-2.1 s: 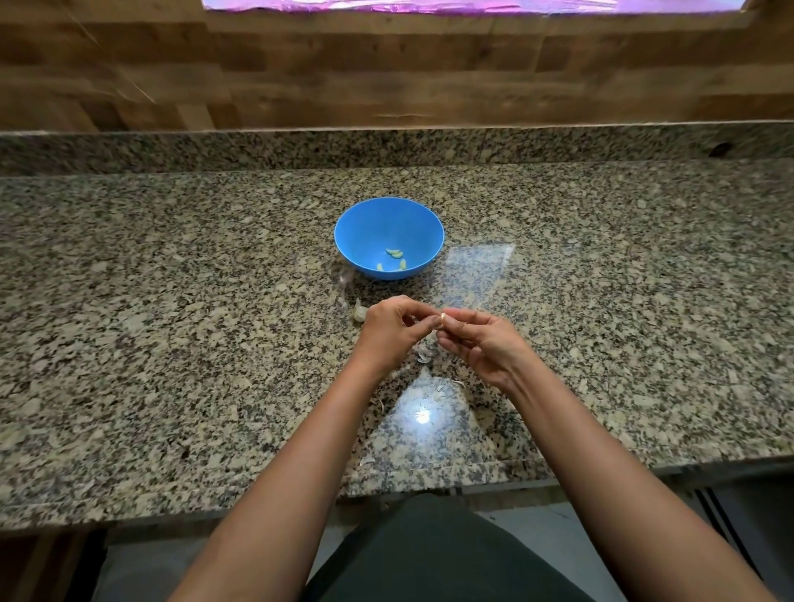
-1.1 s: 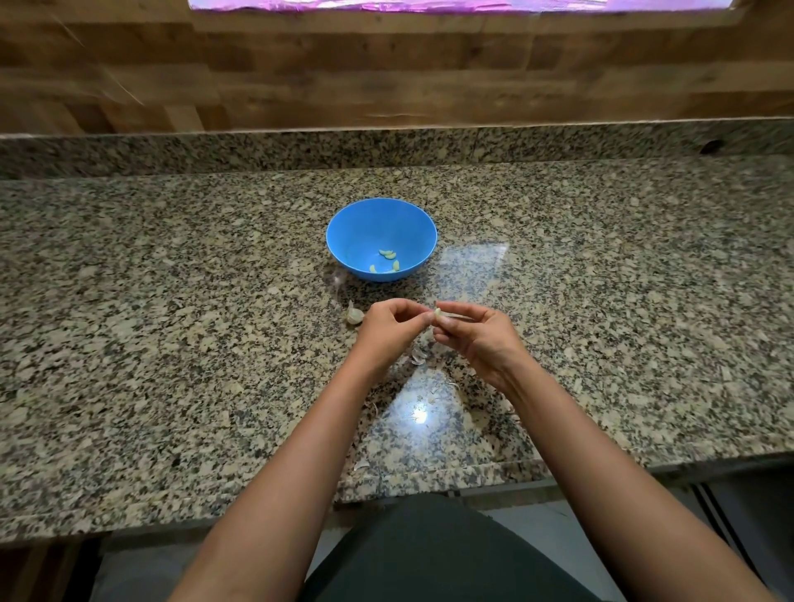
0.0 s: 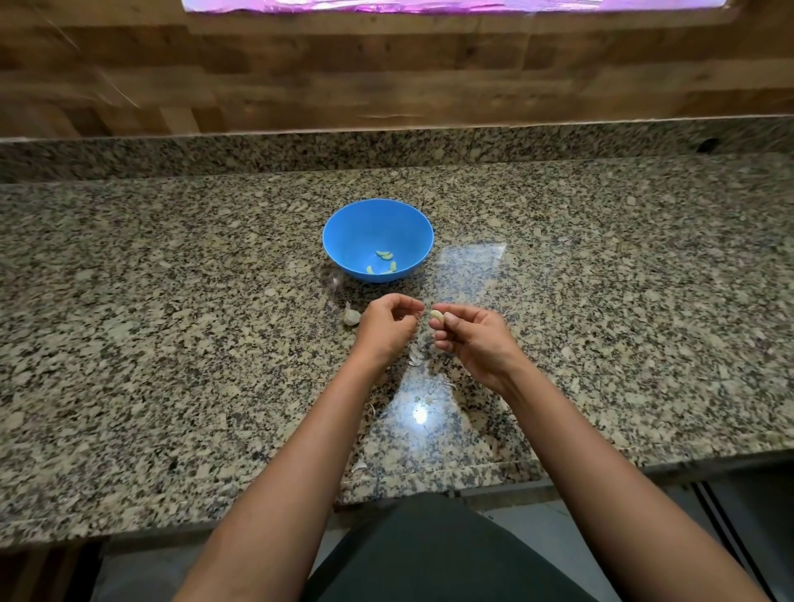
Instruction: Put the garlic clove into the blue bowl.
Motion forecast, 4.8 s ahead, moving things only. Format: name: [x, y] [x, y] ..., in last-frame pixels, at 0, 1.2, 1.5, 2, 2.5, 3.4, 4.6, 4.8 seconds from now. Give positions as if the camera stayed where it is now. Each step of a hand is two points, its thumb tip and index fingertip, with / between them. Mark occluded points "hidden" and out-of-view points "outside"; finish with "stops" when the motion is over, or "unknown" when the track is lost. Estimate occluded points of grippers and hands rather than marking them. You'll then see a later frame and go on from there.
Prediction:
papery garlic skin: [416, 355] [416, 355] [416, 355] [416, 355] [416, 355] [416, 355] [455, 357] [472, 354]
left hand: [415, 315]/[423, 308] [431, 316]/[436, 315] [442, 313]/[438, 313] [442, 311]/[439, 310] [442, 310]/[442, 314] [391, 328]/[396, 320] [449, 355]/[422, 313] [435, 354]/[414, 312]
right hand: [443, 316]/[431, 309] [444, 319]/[439, 314] [445, 317]/[444, 309] [446, 319]/[440, 309] [440, 318]/[438, 305] [424, 323]/[441, 307] [462, 343]/[461, 333] [473, 347]/[469, 337]

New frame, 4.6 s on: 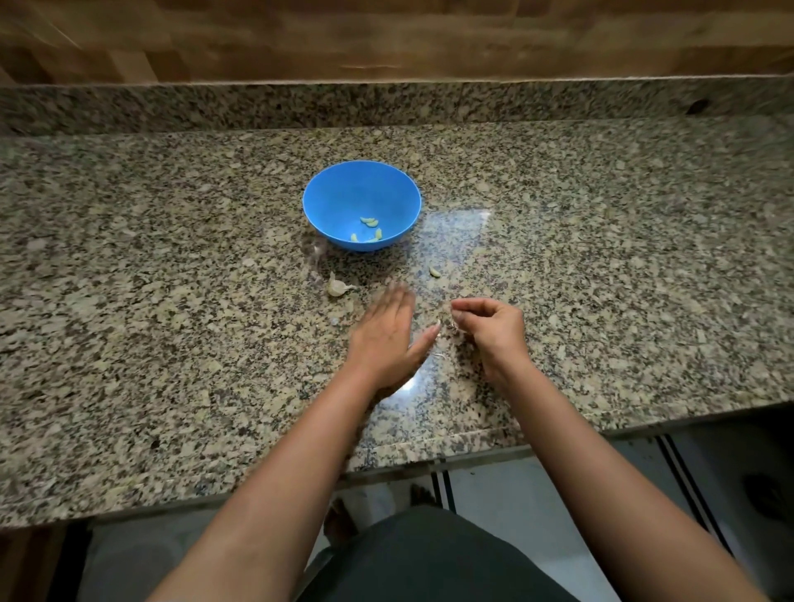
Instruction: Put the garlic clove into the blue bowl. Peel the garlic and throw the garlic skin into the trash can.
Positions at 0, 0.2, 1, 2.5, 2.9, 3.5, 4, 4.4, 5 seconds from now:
papery garlic skin: [444, 328] [461, 324] [484, 316] outside outside outside hidden hidden hidden
left hand: [438, 325]/[410, 283] [424, 325]/[402, 282] [457, 325]/[434, 287] outside outside outside outside outside [360, 311]/[368, 314]
right hand: [451, 313]/[450, 303] [462, 317]/[459, 307] [481, 314]/[480, 304] outside outside outside outside outside [414, 312]/[409, 304]

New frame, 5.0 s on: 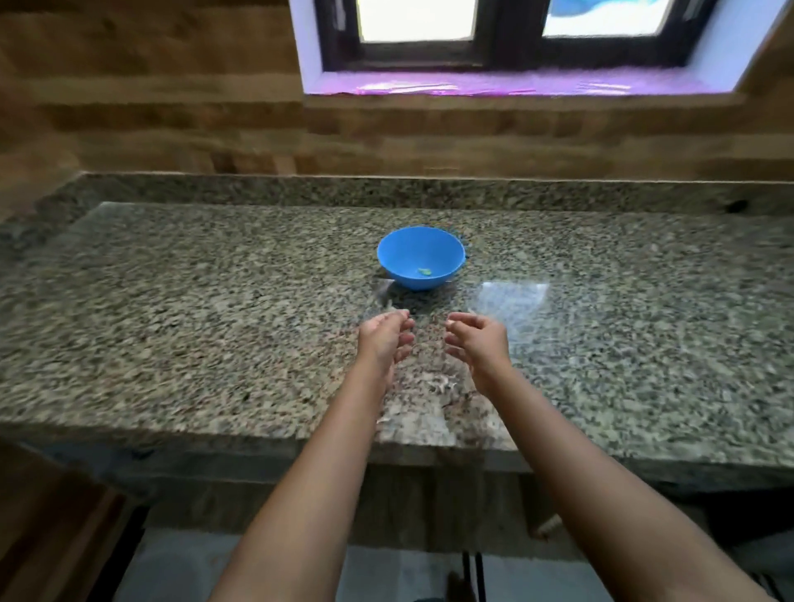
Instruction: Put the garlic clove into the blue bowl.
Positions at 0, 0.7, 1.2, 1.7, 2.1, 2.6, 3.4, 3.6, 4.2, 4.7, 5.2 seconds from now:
garlic clove: hidden [468, 312] [436, 254] [417, 277] stops
partial garlic bulb: [390, 309] hidden hidden [407, 311] [425, 301] [426, 298] [426, 302] [424, 302] [401, 322] hidden hidden
garlic clove: hidden hidden hidden hidden hidden hidden hidden hidden [431, 308] [430, 315] [445, 318]
left hand: [406, 314]/[411, 315] [417, 299]/[424, 295] [392, 299]/[393, 288] [414, 316]/[407, 302] [430, 310]/[428, 296] [421, 297]/[426, 290] [425, 302]/[429, 295] [423, 304]/[427, 296] [407, 325]/[403, 315] [428, 313]/[431, 310] [433, 319]/[435, 312]
right hand: [447, 325]/[444, 321] [471, 310]/[473, 314] [440, 248]/[441, 256] [433, 288]/[430, 286] [431, 302]/[424, 299] [426, 298]/[421, 297] [426, 303]/[429, 299] [424, 301]/[427, 299] [433, 312]/[428, 315] [428, 320]/[421, 320] [445, 322]/[440, 324]

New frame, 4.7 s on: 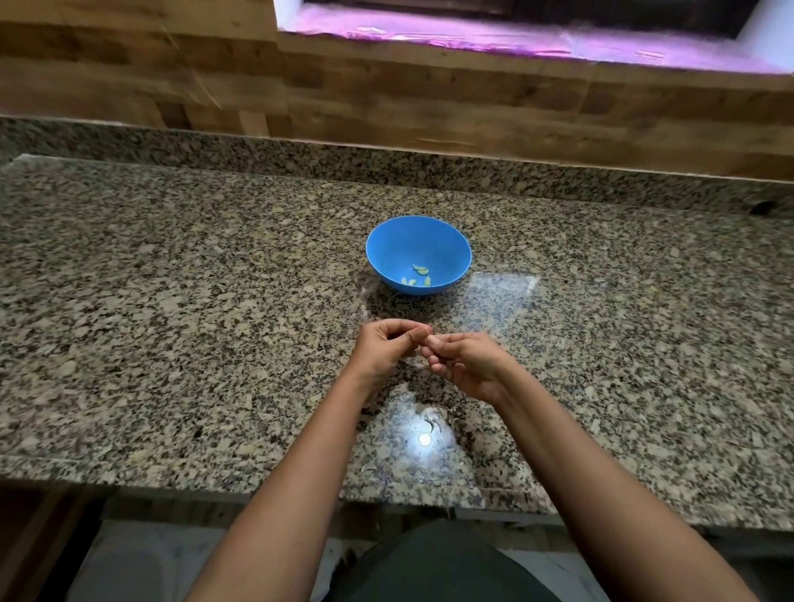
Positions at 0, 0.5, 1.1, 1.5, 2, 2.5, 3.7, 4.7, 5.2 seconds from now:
garlic clove: [429, 338] [447, 341] [450, 346] [452, 349] [455, 353] [454, 351] [466, 361] [455, 356] [452, 355]
left hand: [427, 334]/[430, 331] [431, 340]/[435, 332] [459, 386]/[440, 350] [459, 384]/[441, 346] [453, 353]/[454, 349] [449, 347]/[447, 345] [434, 373]/[444, 373] [457, 359]/[455, 361] [446, 354]/[451, 355]
right hand: [427, 343]/[419, 345] [447, 346]/[441, 348] [463, 348]/[465, 355] [463, 359]/[460, 359] [457, 361]/[453, 359] [457, 359]/[454, 355] [469, 363]/[461, 356] [459, 361]/[455, 355] [457, 360]/[454, 357]

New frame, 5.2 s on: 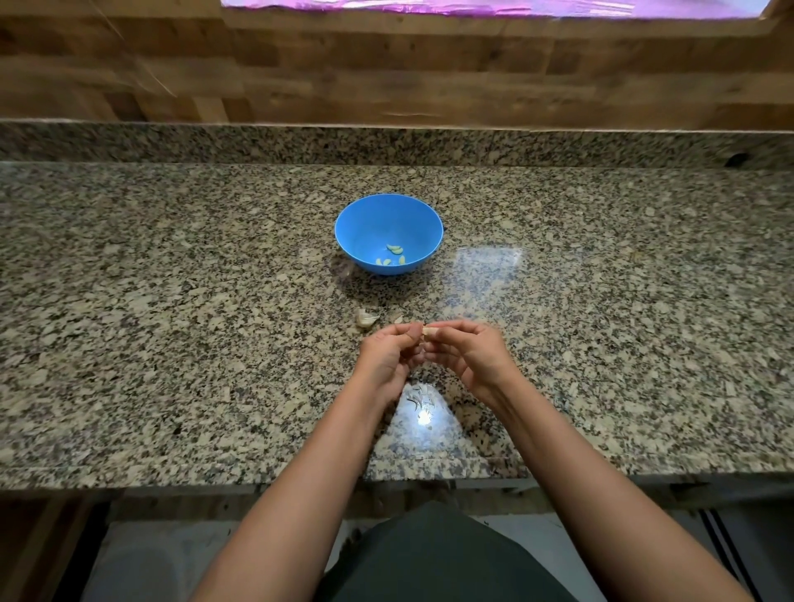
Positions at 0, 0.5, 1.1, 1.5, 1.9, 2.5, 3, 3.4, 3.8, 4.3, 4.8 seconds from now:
garlic clove: [427, 331] [422, 333] [429, 332] [442, 330] [440, 336] [435, 334] [435, 334] [433, 333] [439, 333] [446, 314] hidden
papery garlic skin: hidden hidden hidden [428, 339] [428, 357] [428, 357] [428, 357] [429, 347] [430, 338] [408, 353] [391, 360]
left hand: [421, 331]/[425, 331] [417, 323]/[426, 329] [426, 316]/[430, 332] [421, 324]/[421, 338] [427, 337]/[430, 335] [437, 334]/[433, 338] [435, 334]/[433, 338] [431, 334]/[429, 339] [424, 335]/[424, 339] [405, 345]/[407, 342] [380, 357]/[392, 339]
right hand: [431, 335]/[427, 332] [423, 334]/[427, 338] [428, 338]/[422, 335] [443, 332]/[436, 331] [442, 341]/[438, 336] [432, 337]/[432, 334] [436, 338]/[434, 334] [435, 340]/[428, 339] [443, 336]/[431, 339] [440, 318]/[443, 312] [388, 376]/[409, 326]

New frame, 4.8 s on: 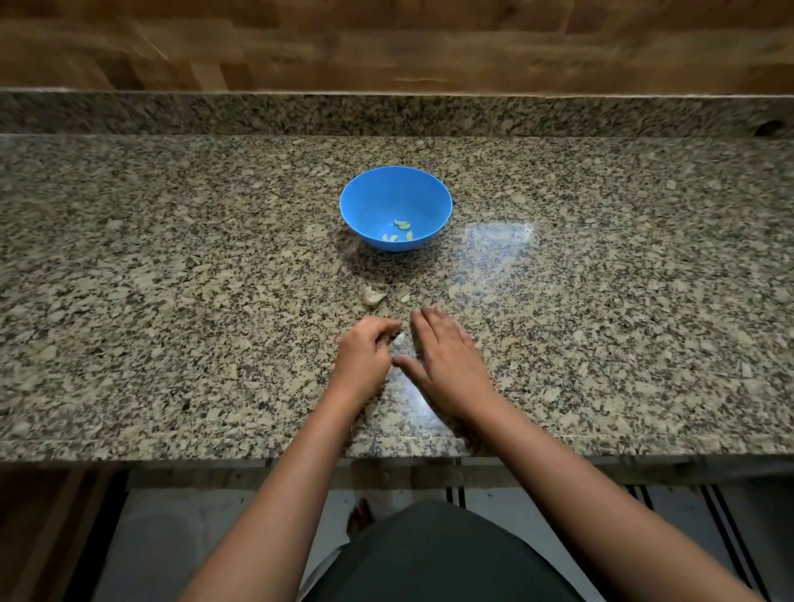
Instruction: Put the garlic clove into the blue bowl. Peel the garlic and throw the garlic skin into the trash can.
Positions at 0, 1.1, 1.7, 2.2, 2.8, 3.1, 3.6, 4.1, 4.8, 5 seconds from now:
garlic clove: hidden hidden hidden hidden hidden hidden hidden hidden [436, 251] [408, 210]
papery garlic skin: [398, 339] [306, 396] outside outside outside hidden hidden hidden hidden hidden
left hand: [386, 335]/[399, 317] [290, 391]/[285, 380] outside outside outside outside outside [322, 285]/[328, 281] [368, 277]/[375, 273] [365, 275]/[372, 270]
right hand: [394, 355]/[416, 305] [326, 402]/[313, 396] outside outside outside outside outside [396, 283]/[399, 282] [436, 254]/[433, 258] [409, 204]/[415, 205]

